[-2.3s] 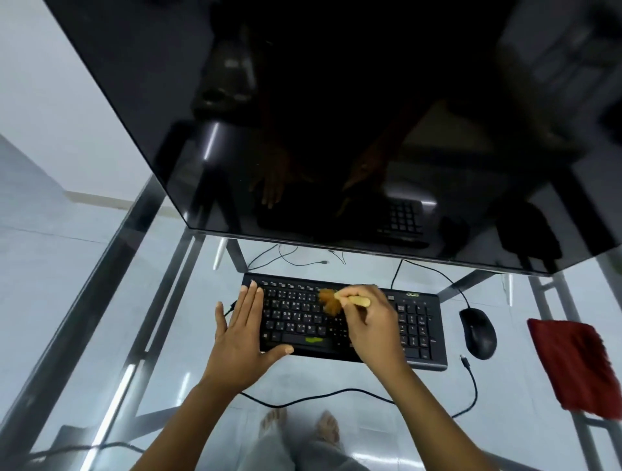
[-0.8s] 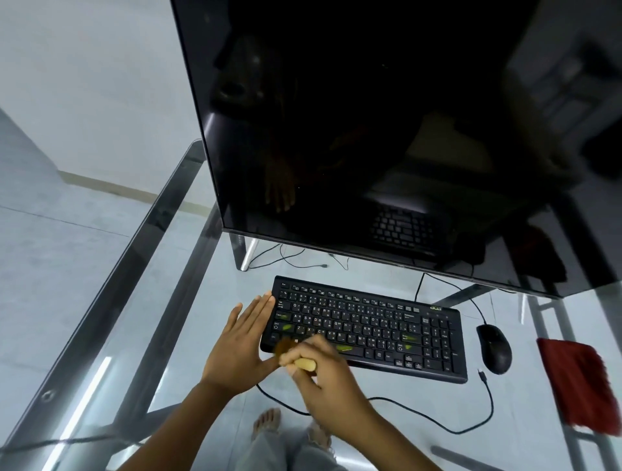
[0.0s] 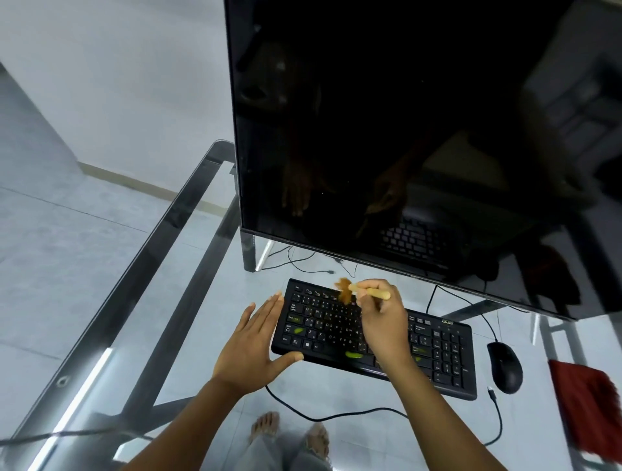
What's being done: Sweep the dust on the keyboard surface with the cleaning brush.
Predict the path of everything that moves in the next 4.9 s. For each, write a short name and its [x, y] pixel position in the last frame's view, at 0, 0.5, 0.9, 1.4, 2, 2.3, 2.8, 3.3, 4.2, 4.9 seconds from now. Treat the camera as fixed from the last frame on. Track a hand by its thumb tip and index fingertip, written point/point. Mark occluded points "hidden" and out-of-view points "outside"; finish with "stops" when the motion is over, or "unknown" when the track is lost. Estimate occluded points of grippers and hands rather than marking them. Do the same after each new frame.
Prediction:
small yellow-handled cleaning brush: [363, 292] [334, 281] [318, 290] [346, 296] [369, 328] [393, 325] [415, 342] [421, 358] [484, 341] [490, 373]
left hand: [304, 352]/[284, 296] [304, 349]/[280, 295] [306, 351]/[279, 293] [305, 352]/[280, 296] [339, 354]/[316, 285] [362, 365]/[353, 288] [371, 361]/[358, 295] [362, 366]/[344, 310] [413, 365]/[407, 305] [442, 394]/[420, 317]
right hand: [362, 293]/[354, 291] [336, 280]/[326, 281] [320, 289]/[312, 288] [349, 298]/[340, 295] [375, 331]/[365, 326] [395, 328]/[389, 322] [419, 344]/[413, 339] [424, 355]/[421, 355] [484, 340]/[480, 338] [497, 372]/[492, 371]

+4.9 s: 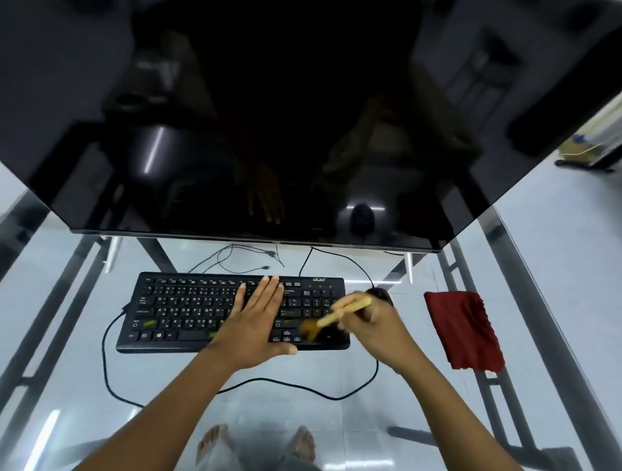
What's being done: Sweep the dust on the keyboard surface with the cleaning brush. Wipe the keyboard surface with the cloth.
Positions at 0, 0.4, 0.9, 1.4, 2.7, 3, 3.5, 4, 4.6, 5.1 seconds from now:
small yellow-handled cleaning brush: [336, 315] [357, 327] [433, 329] [425, 337] stops
dark red cloth: [465, 330] [465, 330] [465, 330] [461, 320] [306, 293] [295, 293] [335, 310] [292, 319] [306, 337] [335, 310]
left hand: [300, 348]/[281, 280] [318, 328]/[299, 279] [406, 317]/[392, 274] [396, 310]/[384, 272] [260, 340]/[248, 267] [259, 341]/[241, 267] [258, 344]/[243, 268] stops
right hand: [343, 312]/[335, 311] [361, 325]/[357, 324] [433, 340]/[442, 346] [441, 319]/[448, 305] [273, 302]/[274, 294] [259, 301]/[271, 298] [312, 296]/[320, 278] [287, 345]/[269, 319] [276, 362]/[268, 338] [329, 306]/[327, 285]

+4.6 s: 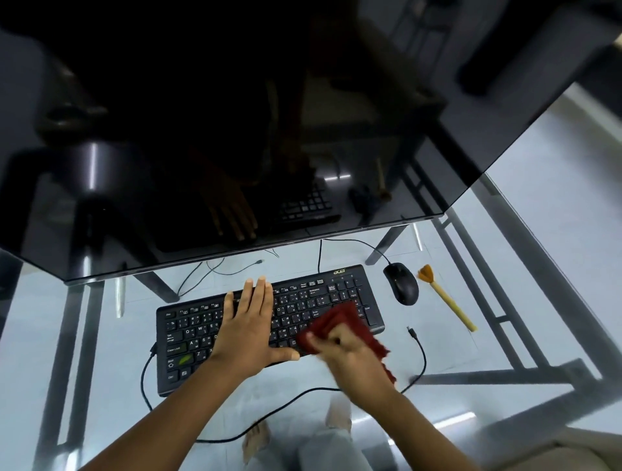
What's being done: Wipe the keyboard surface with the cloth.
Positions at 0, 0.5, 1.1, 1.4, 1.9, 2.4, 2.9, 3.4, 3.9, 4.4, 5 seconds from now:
dark red cloth: [343, 328] [363, 295] [312, 293] [328, 294] [359, 286] [334, 305] [356, 311] [349, 300] [335, 291] [359, 285] [337, 316]
right hand: [322, 360]/[309, 340] [357, 293]/[350, 273] [309, 308]/[292, 286] [315, 304]/[300, 282] [347, 285]/[340, 263] [318, 332]/[299, 309] [346, 329]/[324, 312] [318, 310]/[312, 302] [320, 292]/[300, 274] [361, 286]/[344, 265] [337, 342]/[315, 320]

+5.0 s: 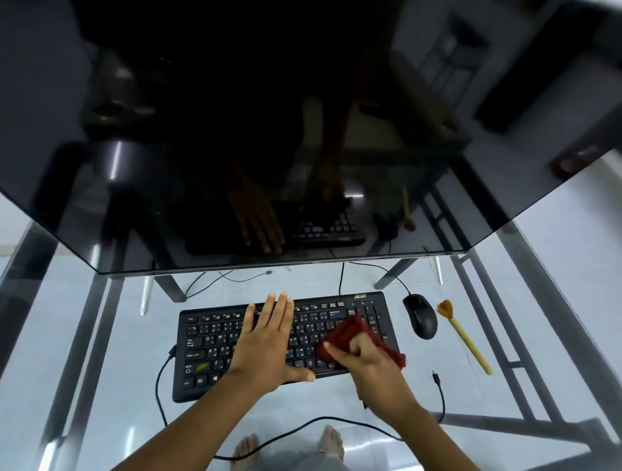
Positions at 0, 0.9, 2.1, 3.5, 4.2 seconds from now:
dark red cloth: [358, 342] [391, 347] [365, 337] [302, 335] [316, 322]
left hand: [319, 371]/[288, 294] [320, 371]/[289, 295] [236, 331]/[225, 300] [179, 352]/[185, 318] [177, 350]/[184, 319]
right hand: [353, 368]/[333, 342] [380, 319]/[378, 312] [324, 345]/[329, 333] [251, 349]/[267, 343] [306, 305]/[300, 293]

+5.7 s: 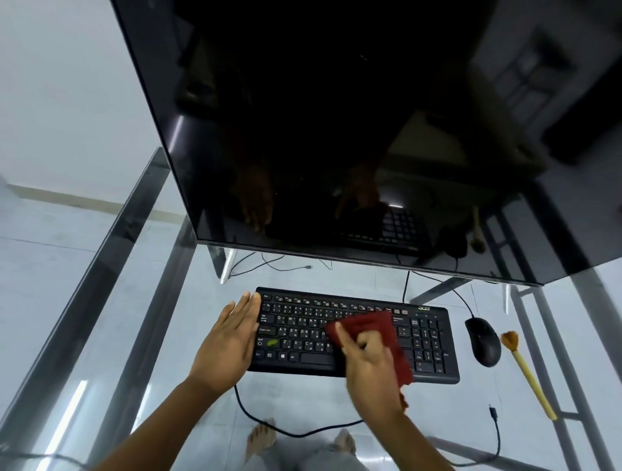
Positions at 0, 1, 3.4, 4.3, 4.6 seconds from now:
dark red cloth: [373, 340] [338, 325] [301, 312] [375, 329] [338, 318]
left hand: [256, 321]/[256, 295] [254, 323]/[257, 294] [247, 300]/[260, 281] [259, 311]/[258, 287] [256, 312]/[250, 285]
right hand: [343, 344]/[333, 329] [317, 298]/[324, 309] [274, 329]/[249, 311] [338, 319]/[356, 332] [317, 298]/[317, 297]

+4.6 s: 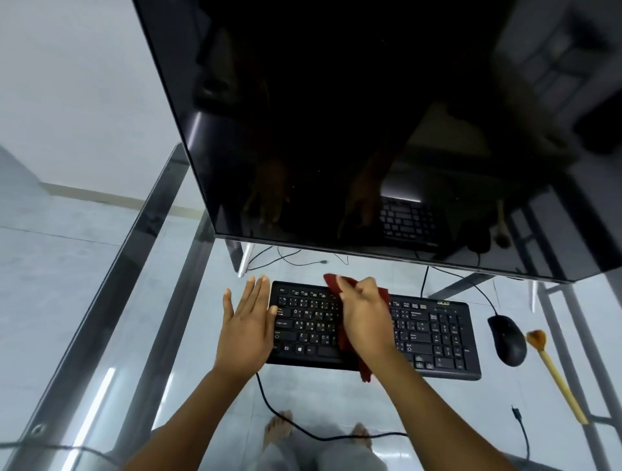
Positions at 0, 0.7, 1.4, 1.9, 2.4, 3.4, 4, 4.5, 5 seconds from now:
dark red cloth: [355, 313] [341, 301] [358, 331] [377, 329] [346, 311] [399, 317] [420, 332] [459, 354] [464, 323]
left hand: [273, 306]/[267, 279] [295, 331]/[272, 289] [290, 324]/[280, 291] [296, 328]/[288, 293] [296, 329]/[287, 294] [348, 338]/[339, 302] [347, 338]/[340, 301] [396, 350]/[378, 302] [410, 357]/[387, 302]
right hand: [334, 292]/[334, 291] [294, 296]/[308, 302] [323, 335]/[334, 334] [359, 331]/[348, 314] [305, 303]/[305, 293] [373, 316]/[367, 289] [383, 333]/[386, 330] [434, 357]/[433, 351] [449, 319]/[444, 297]

